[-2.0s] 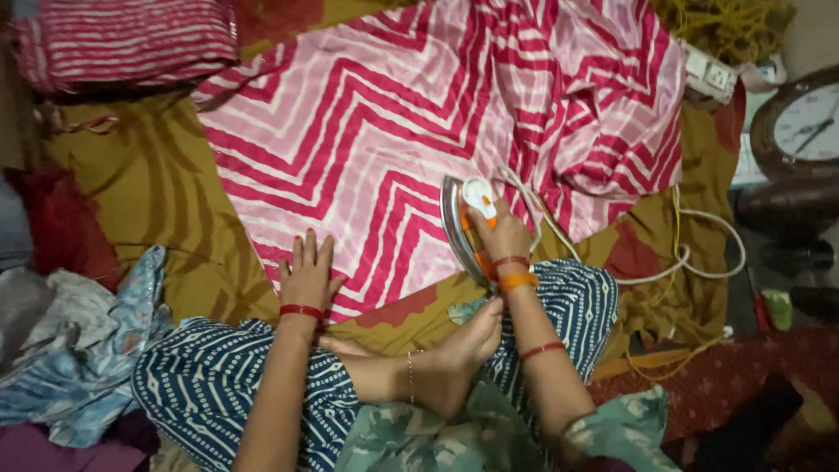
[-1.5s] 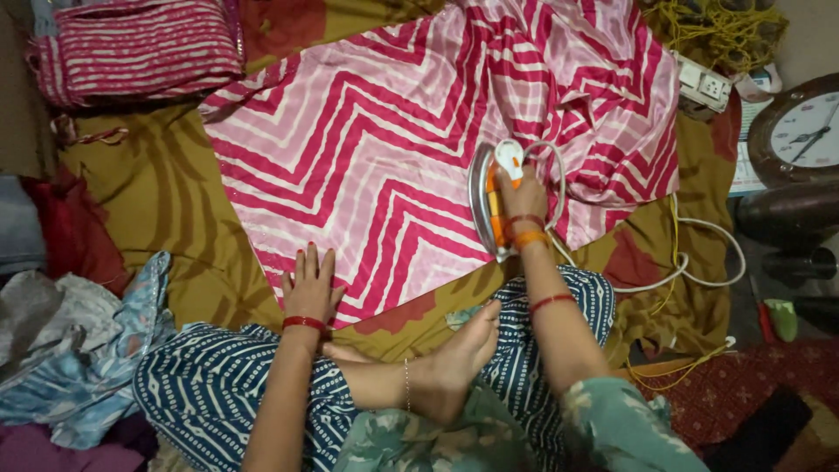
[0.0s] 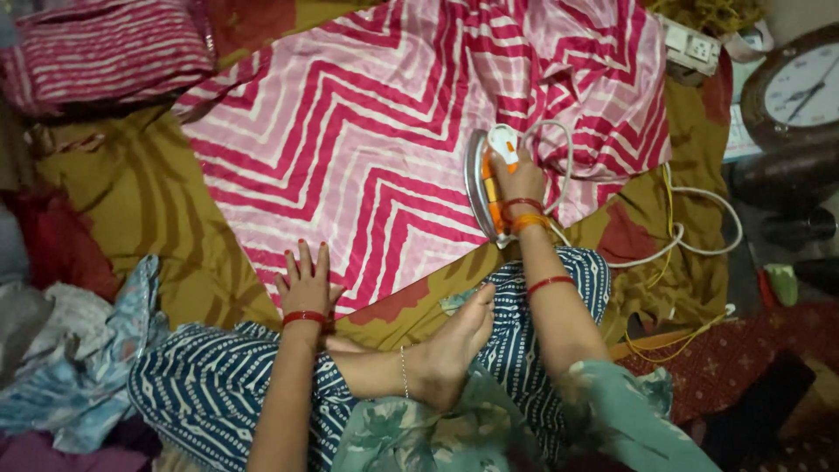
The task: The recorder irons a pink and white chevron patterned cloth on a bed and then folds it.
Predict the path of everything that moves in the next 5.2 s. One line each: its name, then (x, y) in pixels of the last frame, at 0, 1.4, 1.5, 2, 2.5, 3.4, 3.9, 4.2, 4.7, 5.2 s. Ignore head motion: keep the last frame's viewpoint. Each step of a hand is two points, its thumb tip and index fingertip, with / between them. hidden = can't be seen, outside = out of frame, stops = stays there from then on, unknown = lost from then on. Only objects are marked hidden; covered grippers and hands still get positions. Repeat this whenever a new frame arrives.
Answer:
white and orange clothes iron: (496, 184) (470, 194) (468, 192) (448, 219) (438, 204) (409, 225) (395, 208) (395, 221) (385, 215) (375, 250)
right hand: (492, 155)/(513, 156) (464, 170)/(487, 166) (462, 165)/(485, 163) (441, 204)/(464, 194) (427, 183)/(450, 176) (400, 215)/(421, 200) (379, 192)/(404, 181) (384, 208)/(407, 195) (374, 202)/(398, 188) (364, 243)/(383, 221)

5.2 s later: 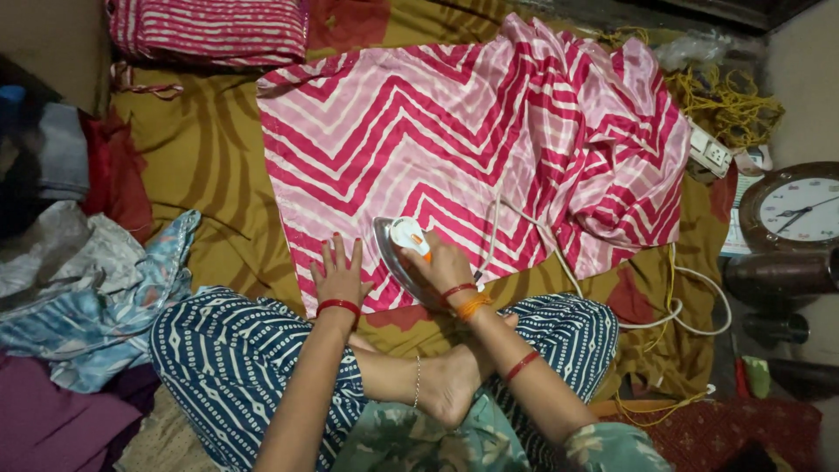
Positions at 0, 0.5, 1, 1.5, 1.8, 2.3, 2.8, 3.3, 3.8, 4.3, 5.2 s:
white and orange clothes iron: (410, 258) (401, 219) (387, 237) (379, 235) (372, 227) (373, 241) (363, 229) (348, 214) (343, 209) (343, 217) (358, 237)
left hand: (373, 284)/(357, 238) (365, 283)/(349, 234) (359, 277)/(325, 230) (359, 277)/(327, 230) (359, 277)/(325, 230) (359, 278)/(329, 228) (327, 255)/(299, 206) (316, 242)/(299, 206) stops
right hand: (405, 249)/(424, 235) (392, 205)/(414, 200) (377, 227)/(399, 215) (371, 224)/(394, 216) (362, 215)/(386, 205) (365, 230)/(387, 218) (354, 221)/(376, 205) (338, 203)/(363, 195) (331, 196)/(356, 189) (334, 208)/(358, 197) (353, 230)/(374, 217)

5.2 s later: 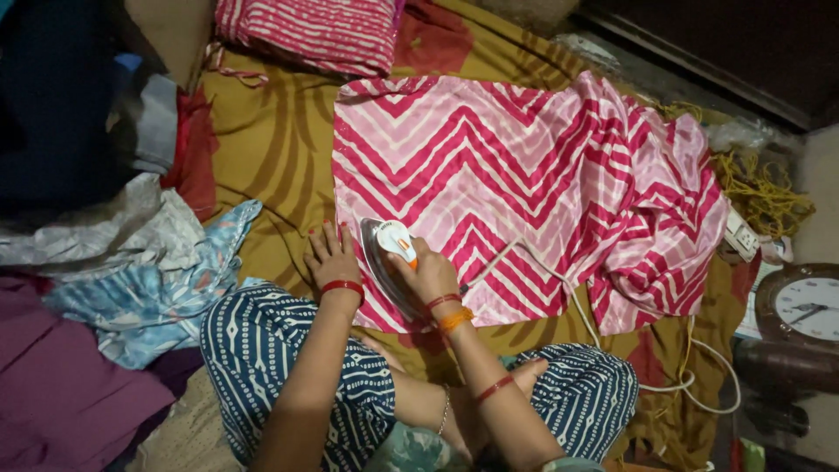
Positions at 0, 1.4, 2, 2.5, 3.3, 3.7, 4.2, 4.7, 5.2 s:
white and orange clothes iron: (395, 264) (414, 269) (423, 266) (430, 264) (438, 277) (440, 269) (444, 269) stops
left hand: (348, 259)/(343, 221) (376, 273)/(362, 227) (373, 275)/(364, 231) stops
right hand: (392, 255)/(413, 246) (411, 259)/(432, 250) (419, 255)/(441, 248) (425, 252)/(446, 249) (434, 264)/(456, 263) (435, 255)/(457, 253) (439, 254)/(461, 256) stops

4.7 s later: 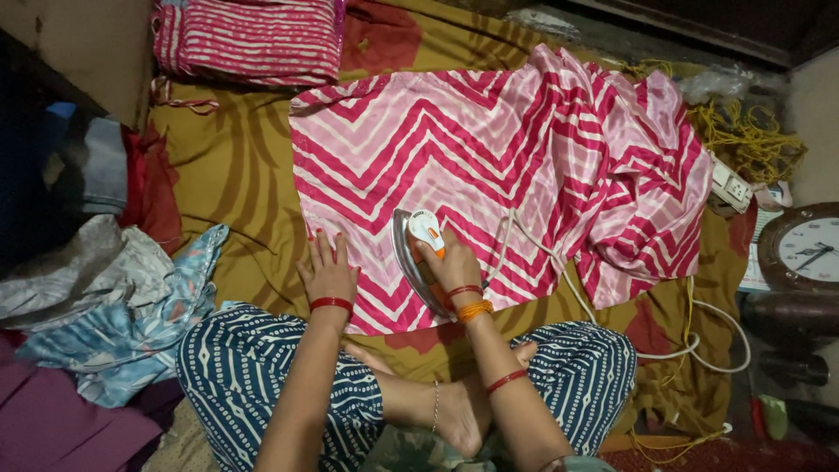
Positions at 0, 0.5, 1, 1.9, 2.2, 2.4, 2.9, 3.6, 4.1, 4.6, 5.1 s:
white and orange clothes iron: (426, 257) (424, 253) (427, 249) (430, 249) (430, 248) (428, 248) (427, 247) (426, 247) (432, 259) (431, 253) (450, 262)
right hand: (417, 244)/(441, 242) (419, 240)/(441, 235) (423, 235)/(444, 231) (424, 236)/(447, 231) (424, 235)/(446, 232) (422, 235)/(446, 230) (421, 235)/(444, 231) (421, 234)/(444, 227) (426, 247)/(448, 240) (427, 241)/(446, 237) (446, 248)/(466, 245)

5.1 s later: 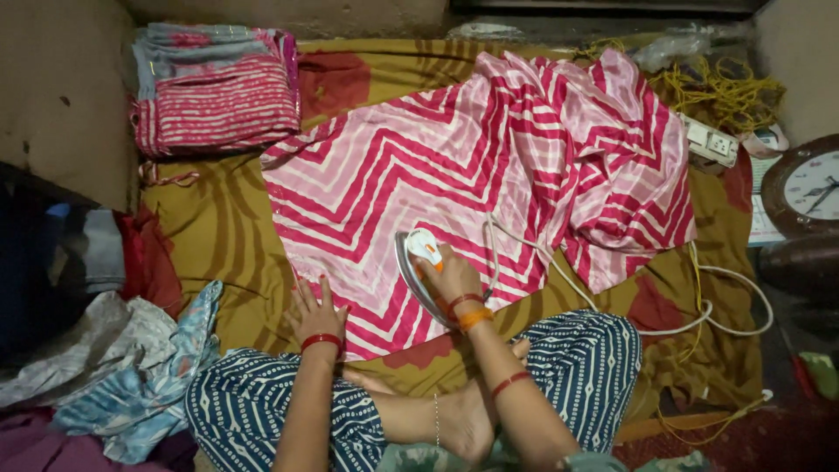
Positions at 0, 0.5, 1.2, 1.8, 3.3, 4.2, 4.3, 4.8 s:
white and orange clothes iron: (427, 274) (448, 275) (488, 270) (503, 258) (490, 245) (473, 252) (470, 253) (465, 246)
left hand: (348, 305)/(322, 274) (352, 315)/(323, 280) stops
right hand: (419, 261)/(441, 255) (440, 257)/(462, 255) (485, 251)/(508, 245) (501, 232)/(520, 228) (485, 223)/(506, 222) (467, 232)/(486, 227) (465, 234)/(486, 233) (459, 226)/(478, 224)

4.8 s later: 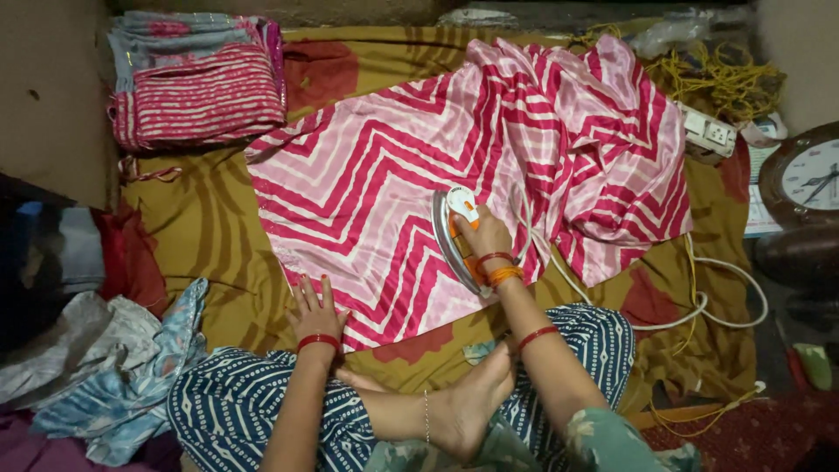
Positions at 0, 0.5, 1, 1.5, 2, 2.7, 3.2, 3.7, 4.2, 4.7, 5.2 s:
white and orange clothes iron: (461, 237) (454, 241) (454, 238) (454, 234) (449, 216) (411, 255) (403, 259) (397, 250) (389, 227) (375, 220) (360, 243)
left hand: (350, 311)/(323, 275) (352, 312)/(325, 275) (353, 311)/(326, 276) (355, 310)/(329, 274) (358, 310)/(331, 275) (360, 316)/(320, 279) (360, 316)/(322, 280) (312, 264)/(284, 242) (310, 238)/(286, 215) (317, 247)/(306, 220) (307, 247)/(290, 213)
right hand: (454, 217)/(474, 215) (447, 222)/(469, 220) (446, 219)/(467, 217) (448, 218)/(470, 219) (441, 198)/(461, 192) (402, 243)/(421, 229) (395, 250)/(412, 237) (387, 238)/(408, 228) (380, 219)/(401, 208) (367, 214)/(385, 201) (355, 243)/(367, 223)

